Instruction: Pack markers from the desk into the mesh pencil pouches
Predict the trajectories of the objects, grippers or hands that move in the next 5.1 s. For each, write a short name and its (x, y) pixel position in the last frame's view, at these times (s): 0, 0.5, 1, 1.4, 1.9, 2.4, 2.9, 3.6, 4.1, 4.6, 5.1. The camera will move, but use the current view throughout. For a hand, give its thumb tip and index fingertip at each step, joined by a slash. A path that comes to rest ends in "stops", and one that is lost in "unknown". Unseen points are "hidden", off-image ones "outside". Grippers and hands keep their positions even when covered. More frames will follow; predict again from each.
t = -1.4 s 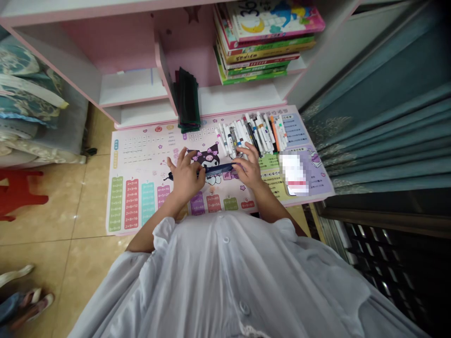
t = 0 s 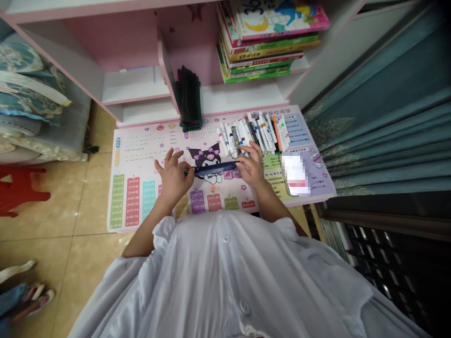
navy blue mesh pencil pouch: (206, 170) (207, 169) (206, 168) (206, 168) (206, 168) (206, 168) (205, 168) (209, 169) (158, 147) (143, 144) (142, 145)
left hand: (191, 169)/(191, 174) (186, 169)/(186, 175) (182, 169)/(182, 175) (179, 170)/(179, 175) (173, 170)/(173, 175) (171, 170)/(169, 176) (169, 170)/(168, 177) (201, 171)/(200, 169) (149, 153)/(149, 157) (136, 146)/(135, 149) (177, 132)/(169, 121)

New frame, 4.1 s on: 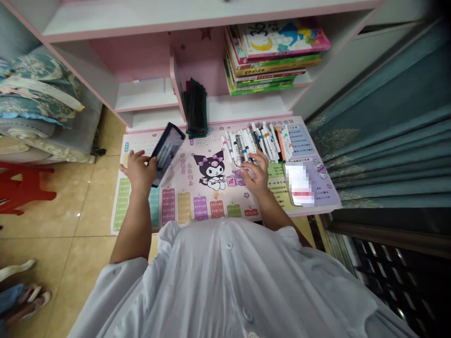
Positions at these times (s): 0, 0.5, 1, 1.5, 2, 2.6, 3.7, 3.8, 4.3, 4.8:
navy blue mesh pencil pouch: (166, 152) (150, 149) stops
green mesh pencil pouch: (197, 109) (197, 109) (197, 109) (199, 104) (198, 108) (217, 123) (212, 179) (212, 179) (204, 181) (203, 180)
left hand: (156, 158)/(156, 162) (143, 150)/(142, 153) (183, 138)/(177, 128) (201, 129)/(201, 122) (194, 131)/(196, 127) (185, 134)/(187, 132) (189, 178)/(180, 169) (200, 179)/(192, 170) (242, 183)/(240, 176) (239, 179)/(239, 178)
right hand: (242, 169)/(242, 166) (242, 169)/(240, 168) (242, 169)/(239, 168) (243, 170)/(240, 167) (242, 170)/(239, 167) (244, 167)/(246, 159) (245, 179)/(240, 176) (244, 178)/(239, 176) stops

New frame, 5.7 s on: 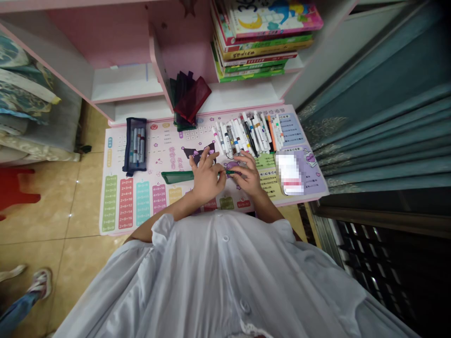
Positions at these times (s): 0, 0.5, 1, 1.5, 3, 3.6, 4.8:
green mesh pencil pouch: (190, 176) (189, 176) (188, 176) (188, 176) (211, 173) (209, 173) (206, 173)

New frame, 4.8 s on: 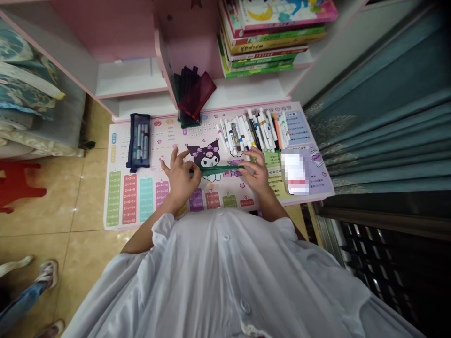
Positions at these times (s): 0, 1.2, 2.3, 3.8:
left hand: (195, 169)/(195, 173) (184, 169)/(185, 174) (175, 170)/(175, 174) (197, 170)/(195, 173)

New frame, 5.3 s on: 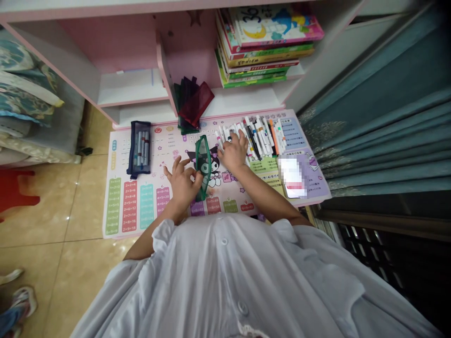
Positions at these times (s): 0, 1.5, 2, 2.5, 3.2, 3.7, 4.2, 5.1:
white marker: (219, 137) (200, 162) hidden hidden hidden hidden hidden hidden
white marker with grey band: hidden (222, 135) (222, 135) (221, 137) (201, 164) hidden hidden hidden
white marker with black band: hidden hidden hidden hidden (227, 140) (227, 140) (227, 140) (219, 144)
right hand: (218, 149)/(219, 147) (202, 165)/(203, 166) (223, 147)/(225, 144) (222, 148)/(222, 147) (203, 172)/(206, 174) (196, 172)/(202, 173) (229, 149)/(230, 147) (220, 157)/(223, 160)

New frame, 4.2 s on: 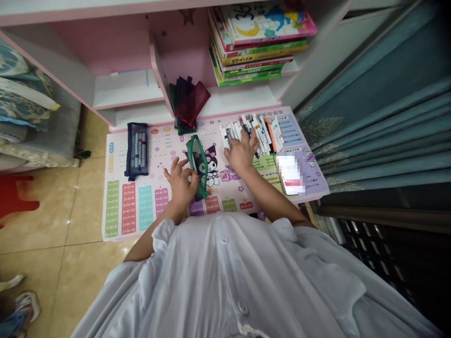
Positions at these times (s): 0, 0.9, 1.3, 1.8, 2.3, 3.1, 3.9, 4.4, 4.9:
white marker with black band: (224, 137) (216, 143) (196, 161) (195, 164) hidden hidden hidden hidden hidden
plain white marker: hidden hidden (223, 139) (223, 139) (223, 139) (212, 144) (194, 162) (197, 164) (197, 164)
right hand: (226, 148)/(228, 146) (218, 156)/(220, 159) (199, 169)/(203, 172) (191, 170)/(198, 171) (222, 149)/(225, 146) (215, 159)/(217, 164) (192, 172)/(199, 173) (222, 150)/(223, 147) (225, 150)/(226, 148)

